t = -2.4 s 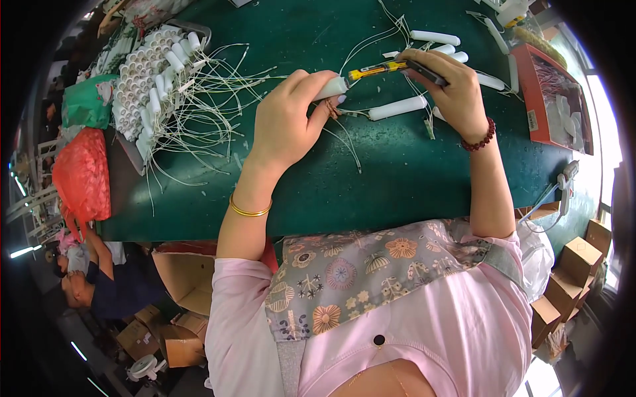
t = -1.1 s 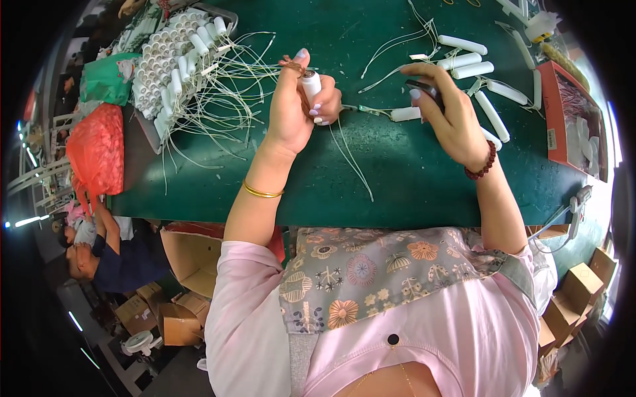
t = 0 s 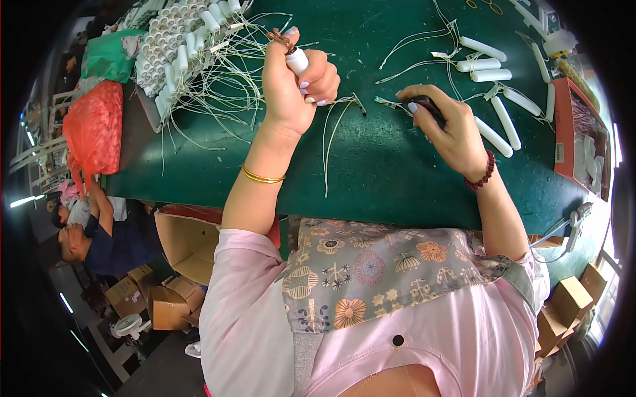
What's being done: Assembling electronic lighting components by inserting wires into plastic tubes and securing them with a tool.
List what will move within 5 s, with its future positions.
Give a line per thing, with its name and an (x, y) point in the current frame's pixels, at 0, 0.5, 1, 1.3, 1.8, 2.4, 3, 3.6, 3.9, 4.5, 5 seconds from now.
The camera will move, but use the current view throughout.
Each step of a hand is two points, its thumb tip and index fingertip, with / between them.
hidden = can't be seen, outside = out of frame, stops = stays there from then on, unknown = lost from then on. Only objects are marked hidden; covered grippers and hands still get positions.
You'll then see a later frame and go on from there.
yellow battery: (292, 50) hidden hidden hidden hidden (362, 139) (364, 188) (364, 221) (404, 163) (415, 86) hidden
small black remote control: (429, 109) (418, 103) (424, 120) (432, 105) (413, 124) (408, 138) (395, 175) (405, 192) (458, 149) (462, 98) (460, 86)
white plastic tube with wires: (299, 66) (285, 62) (290, 63) (359, 79) (383, 121) (355, 44) (188, 42) hidden hidden hidden hidden
white plastic tube with wires: (445, 108) (445, 108) (445, 108) (445, 108) (445, 108) (445, 108) (445, 108) (445, 108) (425, 105) (369, 101) (404, 93)
left hand: (287, 31)/(291, 82) (273, 36)/(285, 80) (279, 35)/(288, 80) (366, 78)/(353, 89) (360, 127)/(378, 106) (361, 66)/(360, 27) (189, 30)/(194, 31) (407, 92)/(411, 80) (404, 115)/(401, 101) (349, 117)/(356, 100) (410, 99)/(397, 103)
right hand: (419, 106)/(404, 92) (424, 101)/(407, 90) (410, 121)/(404, 107) (400, 126)/(397, 86) (392, 140)/(394, 111) (385, 160)/(376, 132) (381, 203)/(370, 189) (395, 220)/(380, 206) (430, 174)/(419, 151) (459, 93)/(449, 76) (444, 90)/(438, 61)

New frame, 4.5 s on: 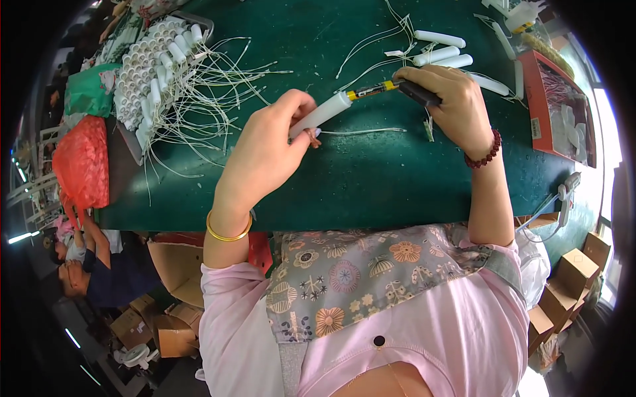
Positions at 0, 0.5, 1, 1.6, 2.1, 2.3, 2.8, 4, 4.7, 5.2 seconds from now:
yellow battery: (370, 90) hidden hidden hidden hidden hidden hidden (328, 176) (363, 263) (366, 84)
small black remote control: (419, 93) (414, 82) (403, 86) (414, 84) (411, 86) (405, 95) (385, 122) (368, 158) (406, 209) (442, 91)
white plastic tube with wires: (321, 114) (353, 100) (298, 97) (286, 93) (339, 108) (355, 130) (347, 127) (166, 55) hidden hidden
white plastic tube with wires: (459, 126) (459, 126) (459, 126) (459, 126) (459, 126) (459, 126) (459, 126) (459, 126) (468, 130) (339, 72)
left hand: (309, 132)/(313, 114) (364, 104)/(354, 110) (298, 58)/(294, 110) (281, 62)/(281, 108) (335, 121)/(331, 116) (337, 144)/(345, 131) (325, 131)/(342, 114) (168, 45)/(174, 46) (458, 128)/(466, 113) (336, 97)/(339, 72)
right hand: (415, 89)/(402, 74) (399, 89)/(388, 61) (407, 78)/(382, 65) (402, 81)/(387, 70) (382, 101)/(375, 75) (374, 125)/(367, 87) (378, 130)/(375, 111) (358, 182)/(349, 168) (393, 239)/(375, 226) (410, 97)/(406, 78)

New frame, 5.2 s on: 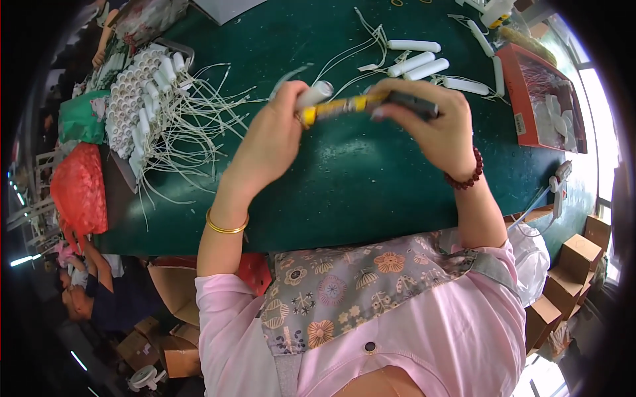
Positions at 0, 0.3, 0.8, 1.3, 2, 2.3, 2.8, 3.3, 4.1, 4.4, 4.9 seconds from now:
yellow battery: (336, 107) (346, 80) (360, 100) hidden hidden hidden (343, 126) (359, 89) (323, 206) (323, 187) (313, 225)
small black remote control: (412, 104) (410, 85) (399, 103) (383, 100) (367, 122) (373, 109) (365, 124) (393, 98) (346, 192) (346, 178) (347, 200)
white plastic tube with wires: (312, 95) (301, 101) (324, 113) (285, 126) (278, 123) (298, 96) (327, 130) (266, 91) (190, 98) (139, 105) hidden
left hand: (311, 120)/(312, 95) (295, 117)/(300, 96) (321, 122)/(325, 105) (282, 85)/(289, 137) (278, 94)/(274, 141) (310, 95)/(298, 126) (303, 133)/(313, 120) (269, 107)/(281, 84) (180, 85)/(199, 75) (136, 92)/(141, 92) (362, 77)/(364, 70)
right hand: (380, 115)/(375, 96) (387, 89)/(382, 71) (394, 98)/(379, 81) (374, 99)/(355, 82) (355, 125)/(346, 115) (352, 122)/(343, 97) (346, 140)/(340, 108) (381, 111)/(377, 93) (340, 204)/(326, 198) (344, 192)/(330, 186) (341, 217)/(329, 207)

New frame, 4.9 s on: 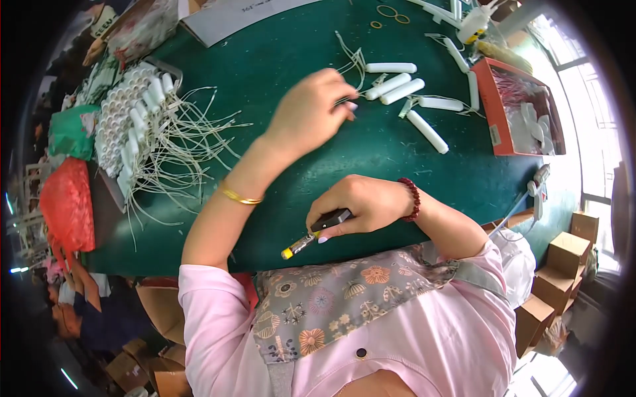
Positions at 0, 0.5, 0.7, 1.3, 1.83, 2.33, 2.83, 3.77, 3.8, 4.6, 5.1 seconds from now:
yellow battery: (300, 244) (306, 239) (307, 247) (400, 51) (336, 102) (341, 124) hidden hidden hidden hidden hidden
small black remote control: (331, 219) (341, 213) (342, 219) (425, 99) (381, 112) (379, 121) (377, 112) (365, 129) (364, 131) (360, 131) (348, 158)
white plastic tube with wires: (388, 86) (353, 106) (314, 138) (345, 96) (301, 126) (316, 136) (286, 145) (240, 138) (240, 139) (312, 160) (310, 169)
white plastic tube with wires: (402, 91) (378, 103) (336, 133) (327, 143) (317, 154) stops
left hand: (345, 102)/(346, 95) (342, 123)/(342, 108) (306, 152)/(302, 132) (348, 107)/(341, 96) (305, 131)/(308, 110) (313, 142)/(317, 126) (280, 120)/(296, 146) (233, 111)/(252, 148) (232, 111)/(249, 149) (300, 169)/(302, 159) (293, 176)/(300, 168)
right hand: (326, 236)/(314, 227) (331, 235)/(321, 222) (332, 239)/(322, 227) (405, 86)/(380, 65) (375, 107)/(364, 93) (387, 115)/(361, 103) (359, 125)/(342, 93) (350, 130)/(341, 115) (349, 131)/(340, 116) (337, 146)/(330, 125) (337, 167)/(335, 153)

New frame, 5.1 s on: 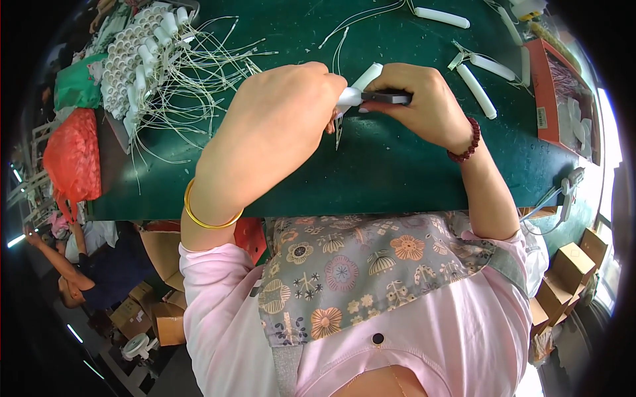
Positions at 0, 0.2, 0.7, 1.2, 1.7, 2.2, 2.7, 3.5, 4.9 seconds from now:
yellow battery: hidden (360, 75) (308, 107) (329, 103) outside (400, 43) hidden hidden (371, 69)
small black remote control: (388, 97) (418, 83) (367, 117) (380, 119) (484, 40) (459, 50) (397, 75) (401, 67) (422, 72)
white plastic tube with wires: (346, 97) (300, 78) (221, 10) (148, 31) hidden hidden hidden hidden hidden
white plastic tube with wires: (365, 80) (365, 80) (365, 80) (365, 80) (361, 78) (350, 57) (352, 70) (277, 67) (314, 80)
left hand: (322, 106)/(331, 98) (286, 86)/(301, 73) outside (150, 18)/(151, 15) (363, 83)/(342, 67) (351, 77)/(356, 54) (367, 76)/(363, 65) (284, 40)/(279, 84) (307, 96)/(305, 93)
right hand: (373, 106)/(373, 89) (407, 86)/(406, 75) (351, 143)/(340, 125) (359, 150)/(343, 126) (449, 28)/(433, 20) (445, 47)/(435, 28) (407, 66)/(378, 36) (401, 59)/(378, 54) (407, 81)/(404, 67)

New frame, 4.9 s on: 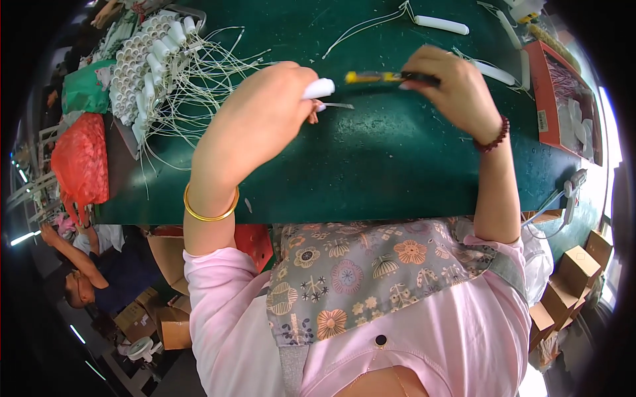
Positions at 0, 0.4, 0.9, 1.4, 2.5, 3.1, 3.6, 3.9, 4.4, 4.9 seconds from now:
yellow battery: (372, 76) (326, 130) (325, 178) (326, 150) (360, 86) (417, 34) hidden hidden hidden hidden
small black remote control: (421, 78) (377, 123) (367, 159) (370, 142) (424, 98) (475, 51) (423, 73) (446, 46) (422, 54) (423, 54)
white plastic tube with wires: (316, 89) (273, 52) (172, 79) (139, 75) hidden hidden hidden hidden hidden hidden
white plastic tube with wires: (441, 25) (441, 25) (441, 25) (441, 25) outside (365, 60) (382, 65) (320, 2) (303, 48) (289, 47)
left hand: (310, 104)/(308, 102) (298, 63)/(298, 52) (164, 50)/(180, 53) (142, 58)/(142, 71) outside (362, 79)/(370, 57) (385, 73)/(386, 57) outside (292, 8)/(300, 61) (287, 21)/(285, 64)
right hand: (407, 88)/(404, 74) (367, 134)/(358, 120) (354, 176)/(343, 165) (359, 159)/(347, 148) (393, 106)/(385, 82) (457, 38)/(453, 20) (421, 55)/(402, 32) (437, 42)/(427, 26) (425, 43)/(405, 38) (422, 41)/(405, 38)

